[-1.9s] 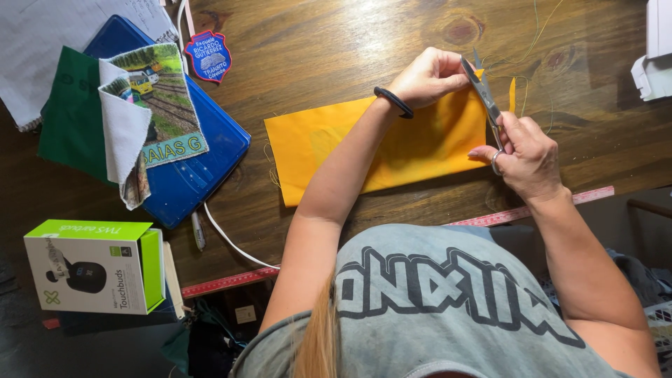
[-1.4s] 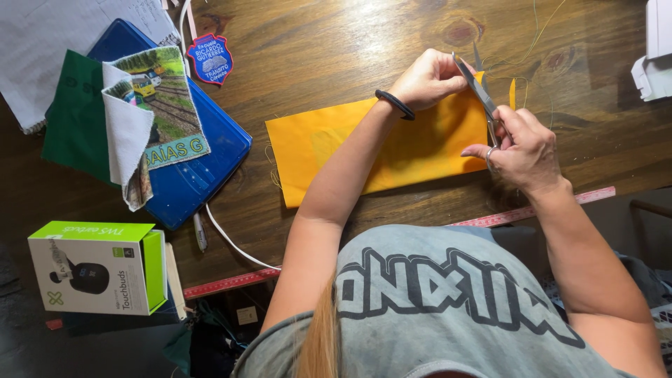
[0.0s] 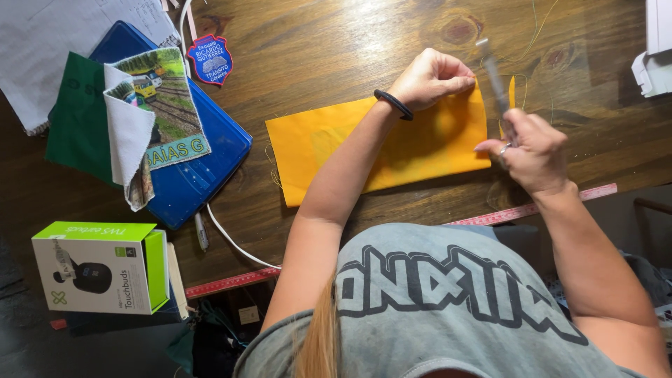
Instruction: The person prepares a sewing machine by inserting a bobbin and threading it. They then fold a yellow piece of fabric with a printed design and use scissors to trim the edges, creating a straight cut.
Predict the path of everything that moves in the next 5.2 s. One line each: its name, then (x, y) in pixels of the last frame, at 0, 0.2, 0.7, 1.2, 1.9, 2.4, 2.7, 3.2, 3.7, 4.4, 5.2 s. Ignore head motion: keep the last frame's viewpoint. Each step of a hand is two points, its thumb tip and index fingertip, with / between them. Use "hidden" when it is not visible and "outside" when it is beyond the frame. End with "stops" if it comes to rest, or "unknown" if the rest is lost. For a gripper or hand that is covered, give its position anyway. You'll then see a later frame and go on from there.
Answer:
yellow printed fabric: (382, 144) (383, 142) (377, 146) (400, 136) (374, 135) (353, 159) (352, 155) stops
metal scissors: (502, 103) (554, 112) (541, 141) (517, 131) (495, 176) (499, 205) (505, 195) (493, 216) (488, 207) (484, 200) (478, 187)
long yellow fabric strip: (512, 97) (512, 97) (519, 126) (561, 76) stops
left hand: (472, 81)/(473, 87) (473, 79)/(473, 78) (450, 158)/(457, 104) (455, 185)/(463, 142) (388, 136)/(372, 98) (381, 142)/(386, 112) (411, 165)/(408, 107) (436, 164)/(425, 103) (442, 167)/(423, 99) (441, 168)/(418, 95) (442, 168)/(416, 94)
right hand: (477, 146)/(512, 135) (513, 138)/(534, 126) (502, 167)/(526, 155) (493, 156)/(516, 134) (470, 199)/(480, 180) (506, 229)/(496, 215) (512, 215)/(495, 200) (499, 244)/(488, 238) (485, 217)/(477, 221) (474, 222)/(487, 228) (470, 210)/(481, 215)

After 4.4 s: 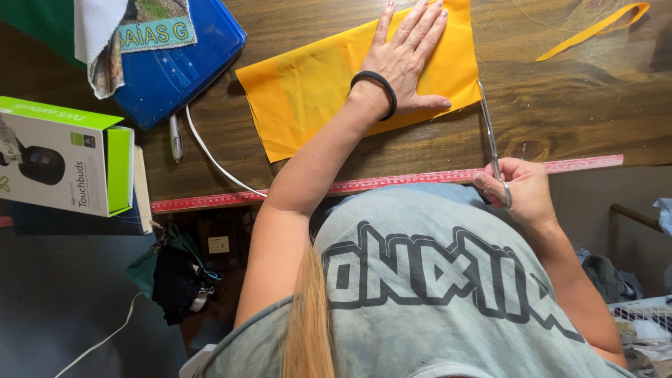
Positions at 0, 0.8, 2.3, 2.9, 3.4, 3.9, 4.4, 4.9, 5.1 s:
yellow printed fabric: (360, 78) (359, 78) (359, 83) (348, 82) (358, 82) (363, 85) (365, 87) (393, 88) (407, 88)
metal scissors: (492, 145) (483, 132) (490, 95) (531, 18) (557, 68) (572, 79) (535, 162) stops
left hand: (453, 108)/(444, 16) (453, 108)/(443, 14) (450, 115)/(441, 16) (434, 111)/(421, 14) (449, 111)/(439, 15) (303, 160)/(310, 145) (286, 151)/(289, 150) (311, 145)/(310, 136) (327, 148)/(323, 136)
right hand: (474, 174)/(486, 183) (472, 161)/(482, 168) (472, 116)/(484, 127) (477, 44)/(524, 33) (513, 82)/(546, 73) (560, 94)/(574, 68) (465, 110)/(478, 96) (488, 114)/(497, 107) (502, 118)/(505, 110)

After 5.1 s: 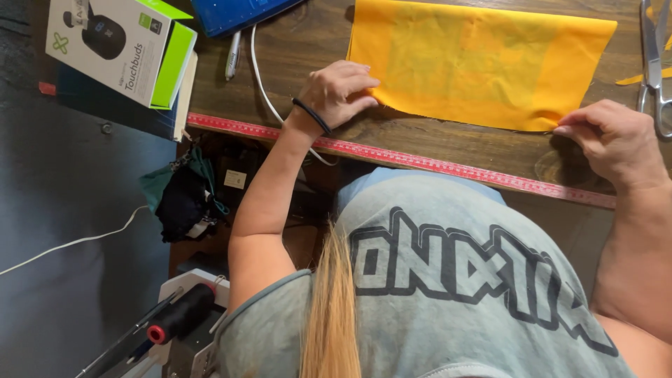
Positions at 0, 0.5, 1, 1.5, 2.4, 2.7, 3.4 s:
yellow printed fabric: (475, 65) (475, 63) (478, 65) (475, 39) (468, 16) (470, 31) (469, 35)
left hand: (375, 102)/(376, 87) (381, 113)/(377, 98) (373, 37)/(376, 24) outside (339, 89)/(357, 80) (346, 104)/(353, 101) (343, 58)/(355, 50)
right hand: (559, 128)/(565, 121) (576, 121)/(576, 112) (611, 44)/(606, 51) outside (562, 127)/(560, 129) (558, 153)/(556, 153) (570, 91)/(573, 95)

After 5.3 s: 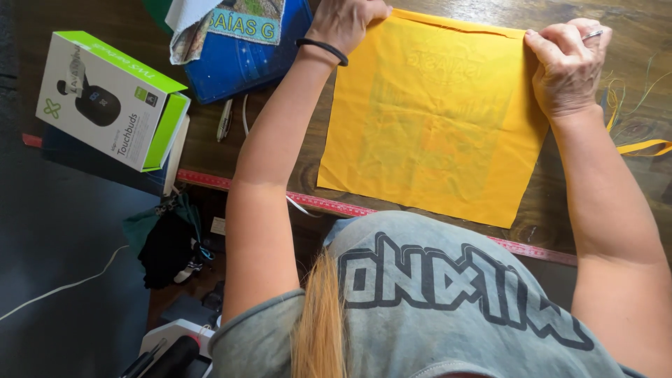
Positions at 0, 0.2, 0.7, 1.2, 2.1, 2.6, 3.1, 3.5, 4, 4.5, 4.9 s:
yellow printed fabric: (433, 118) (434, 118) (441, 116) (448, 114) (445, 109) (445, 108) (438, 110) (437, 114) (438, 115) stops
left hand: (385, 3)/(370, 20) (372, 2)/(372, 15) (453, 13)/(411, 26) (492, 10)/outside unknown
right hand: (537, 29)/(526, 36) (540, 32)/(529, 37) (526, 64)/(515, 20) (531, 80)/(506, 18) (542, 20)/(565, 23) (546, 28)/(558, 24) (554, 28)/(562, 26) (543, 26)/(542, 34) (548, 29)/(535, 41) (554, 38)/(543, 37) (557, 47)/(537, 31)

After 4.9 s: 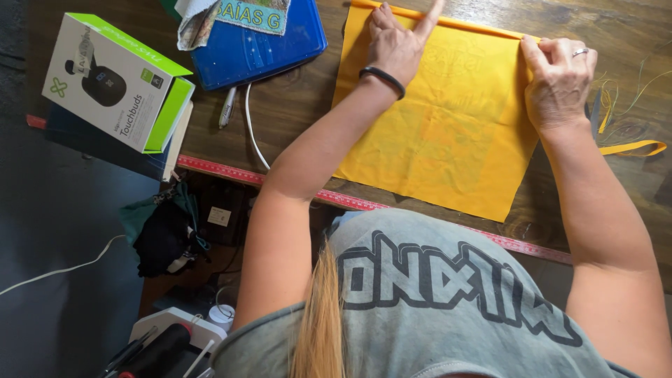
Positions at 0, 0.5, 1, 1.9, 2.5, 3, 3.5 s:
left hand: (417, 39)/(434, 5) (440, 60)/(451, 13) (408, 19)/outside (384, 37)/(439, 7) (449, 68)/(440, 10) (451, 65)/(437, 8) (511, 76)/(520, 31)
right hand: (545, 51)/(527, 36) (518, 71)/(489, 27) (511, 73)/(482, 25) (523, 91)/(530, 38) (534, 95)/(540, 44) (535, 97)/(540, 39) (519, 80)/(539, 42)

